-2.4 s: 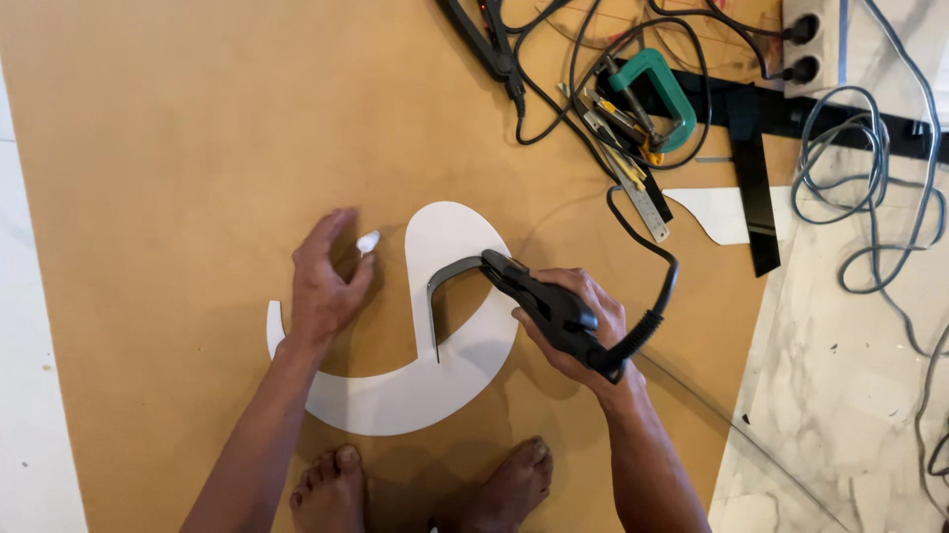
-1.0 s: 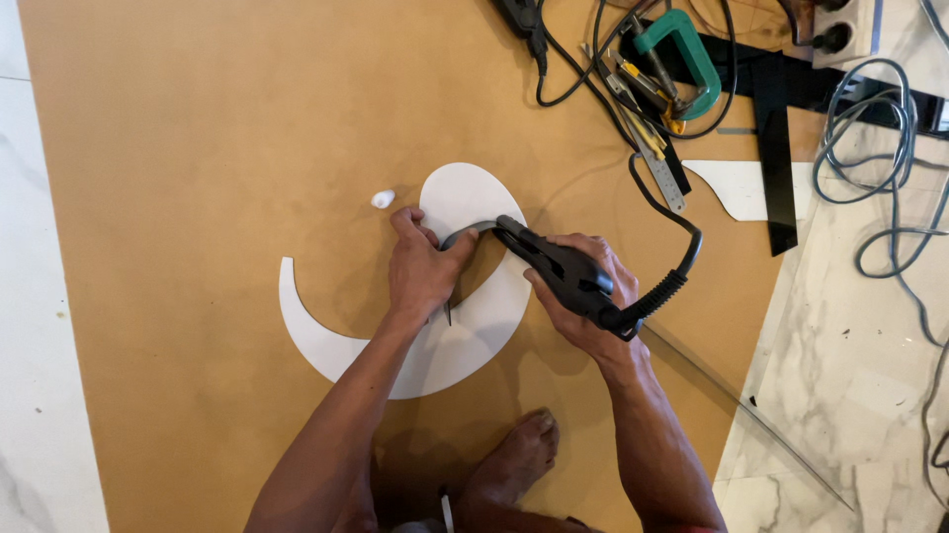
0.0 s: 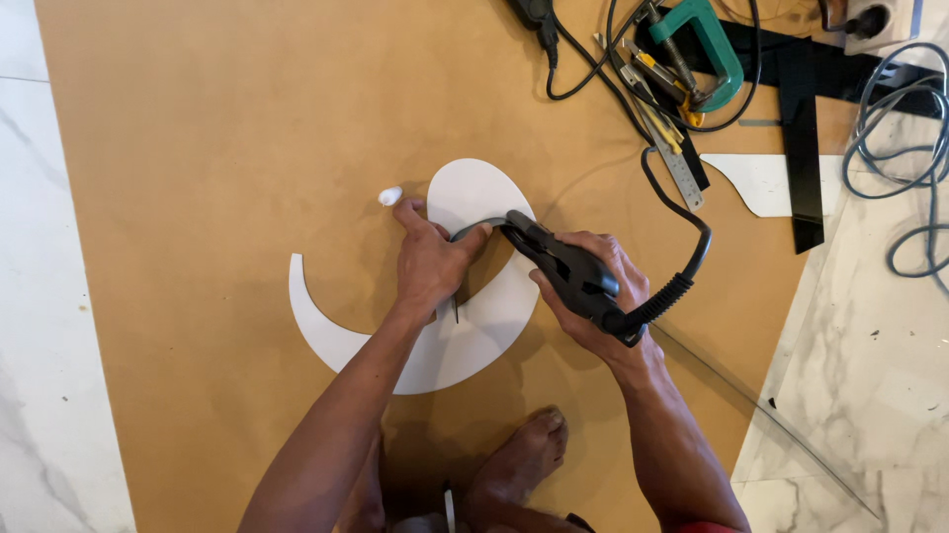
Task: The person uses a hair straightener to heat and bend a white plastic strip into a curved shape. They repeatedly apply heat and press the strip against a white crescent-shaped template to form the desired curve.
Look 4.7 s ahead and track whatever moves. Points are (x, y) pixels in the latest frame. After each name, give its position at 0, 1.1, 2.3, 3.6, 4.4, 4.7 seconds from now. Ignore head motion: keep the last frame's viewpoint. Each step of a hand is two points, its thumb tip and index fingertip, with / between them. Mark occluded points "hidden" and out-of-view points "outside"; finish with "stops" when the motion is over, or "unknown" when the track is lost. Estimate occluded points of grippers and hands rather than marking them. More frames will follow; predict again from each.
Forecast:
right hand: (540, 269)/(562, 237) (535, 269)/(571, 246) (539, 269)/(583, 247) (545, 274)/(592, 251) stops

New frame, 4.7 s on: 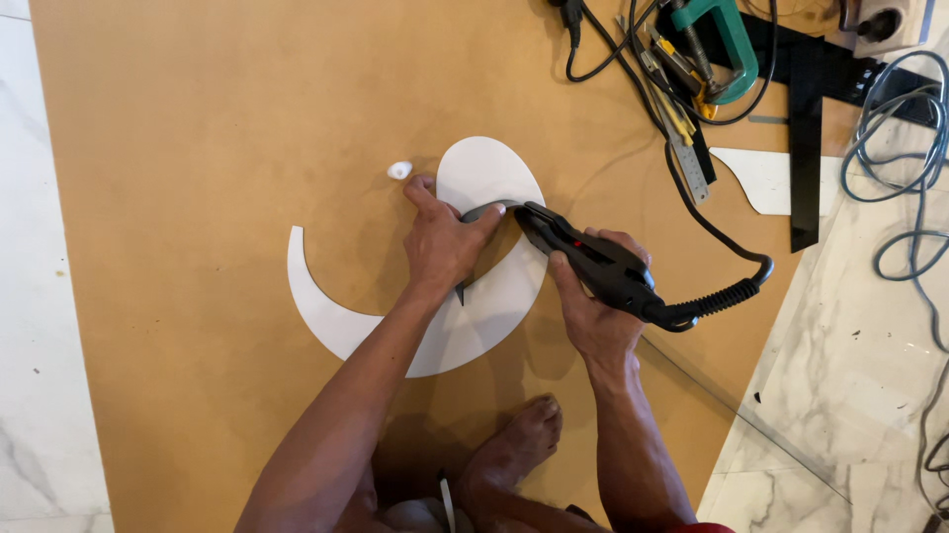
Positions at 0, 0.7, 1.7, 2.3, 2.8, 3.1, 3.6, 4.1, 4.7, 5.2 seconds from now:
white curved letter-shaped template: (472, 318) (472, 318) (472, 318) (472, 318) (472, 318) (472, 318) (472, 318) (472, 318) (482, 323) (508, 320)
long gray plastic strip: (498, 203) (496, 200) (499, 201) (501, 200) (503, 199) (503, 200) (505, 199) (510, 202) (509, 211) (515, 211)
left hand: (496, 207)/(430, 180) (494, 209)/(430, 179) (493, 207)/(430, 180) (496, 208)/(427, 182) (496, 209)/(429, 181) (497, 208)/(430, 181) (498, 208)/(432, 182) (493, 225)/(425, 197) (474, 364)/(451, 314) (494, 379)/(495, 335)

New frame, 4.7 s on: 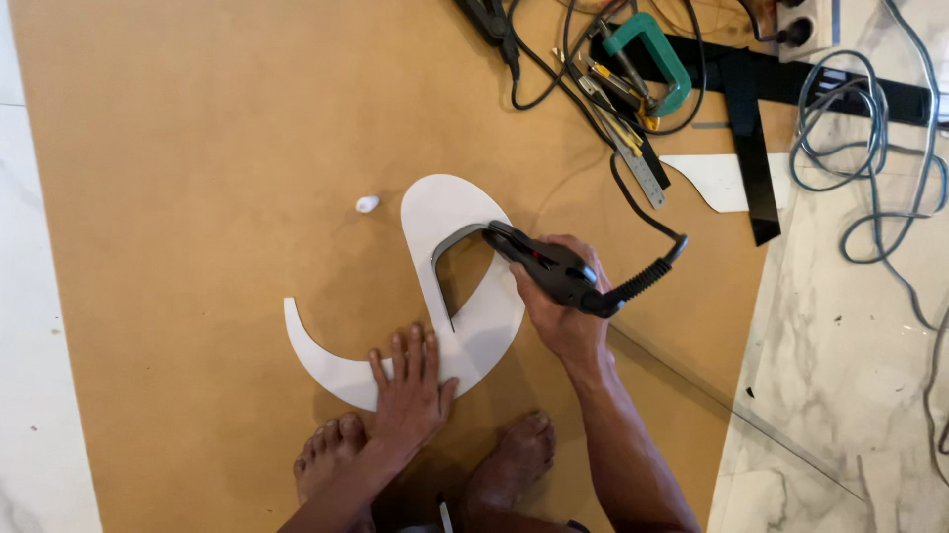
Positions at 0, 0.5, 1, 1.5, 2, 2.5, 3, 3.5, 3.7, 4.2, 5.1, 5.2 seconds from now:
black hair straightener: (552, 269) (554, 266) (559, 257) (557, 258) (558, 256) (564, 256) (567, 262) (571, 256) (623, 223) (479, 141) (481, 149) (481, 149)
white curved letter-shaped template: (463, 342) (487, 336) (516, 326) (513, 332) stops
long gray plastic strip: (466, 231) (469, 230) (468, 225) (474, 223) (482, 223) (480, 222) (481, 220) (481, 220) (482, 220) stops
left hand: (459, 383)/(431, 336) (480, 396)/(475, 353) (527, 390)/(526, 343) (527, 394)/(529, 362) (476, 246)/(461, 235) (467, 249)/(453, 233) (467, 248)/(449, 232) (467, 245)/(450, 231) (468, 248)/(449, 234) (468, 245)/(456, 241) (470, 248)/(462, 232) (462, 255)/(457, 232)
right hand: (518, 267)/(544, 243) (518, 265)/(540, 237) (521, 260)/(538, 227) (521, 259)/(543, 227) (525, 252)/(549, 222) (530, 246)/(550, 216) (532, 256)/(558, 228) (532, 255)/(564, 221) (560, 236)/(611, 188) (464, 164)/(456, 96) (527, 261)/(535, 259) (524, 264)/(532, 262)

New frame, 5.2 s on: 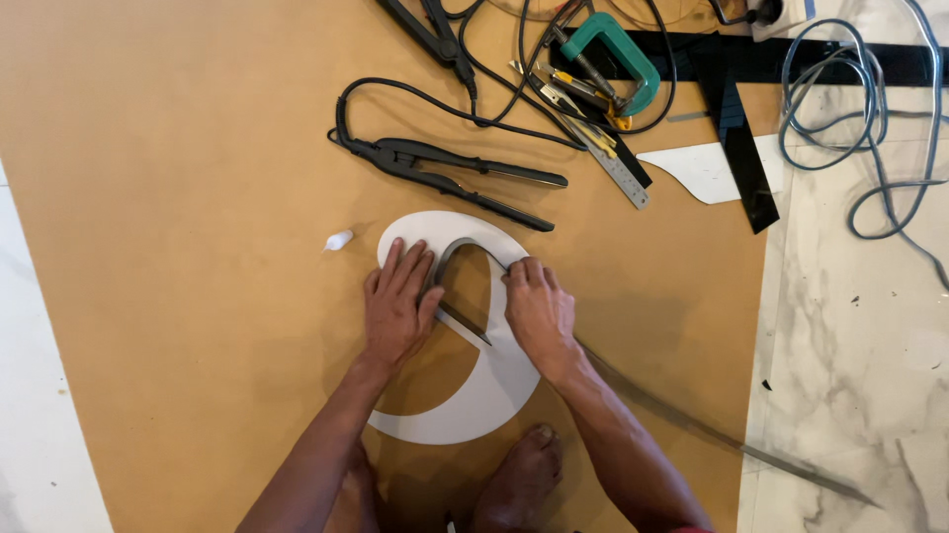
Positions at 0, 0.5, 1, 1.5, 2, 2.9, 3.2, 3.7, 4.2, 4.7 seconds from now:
long gray plastic strip: (463, 241) (428, 246) (421, 250) stops
left hand: (435, 282)/(430, 258) (448, 335)/(395, 281) (429, 339)/(381, 284) (392, 259)/(390, 235) stops
right hand: (505, 281)/(513, 277) (467, 272)/(476, 267) (457, 277)/(466, 273) (458, 277)/(464, 275) (464, 274)/(466, 276) (466, 269)/(462, 263) stops

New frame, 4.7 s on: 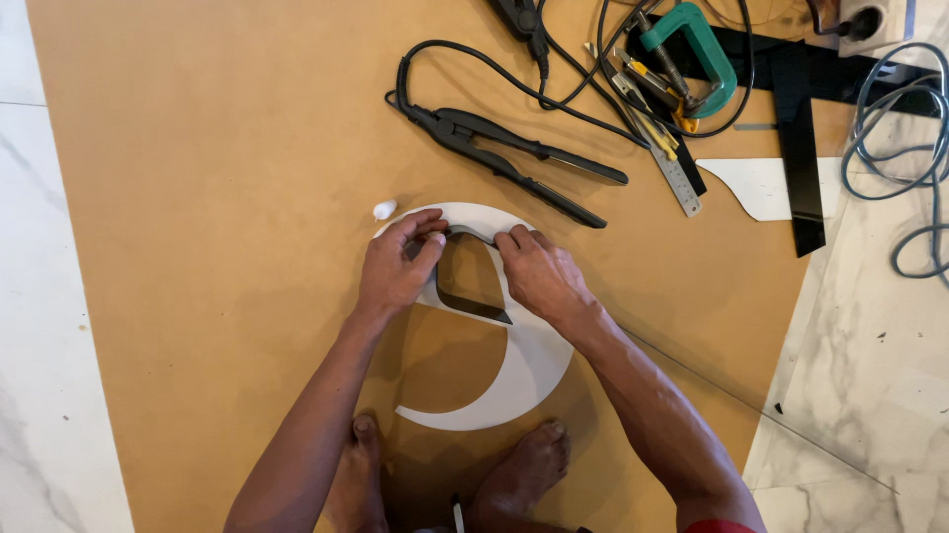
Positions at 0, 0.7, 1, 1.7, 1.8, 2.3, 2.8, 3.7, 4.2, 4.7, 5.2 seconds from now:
left hand: (442, 241)/(444, 213) (443, 241)/(443, 213) (444, 240)/(445, 214) (460, 235)/(471, 227) (457, 234)/(471, 228) (451, 238)/(459, 205) (449, 243)/(453, 203) (437, 249)/(432, 217) (452, 237)/(463, 229) (459, 241)/(470, 230) (460, 243)/(439, 172)

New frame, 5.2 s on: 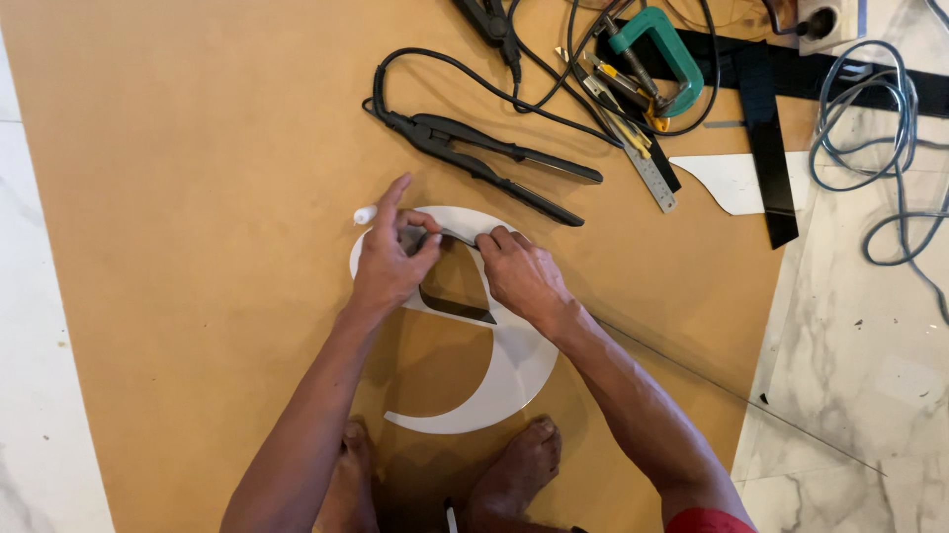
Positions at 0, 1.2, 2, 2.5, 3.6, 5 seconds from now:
small white glue bottle: (365, 215) (365, 215) (297, 245) (295, 241) (310, 247) (329, 247)
left hand: (439, 245)/(415, 176) (368, 302)/(364, 298) (308, 251)/(306, 244) (319, 239)/(298, 222) (341, 253)/(339, 231) (355, 250)/(355, 238)

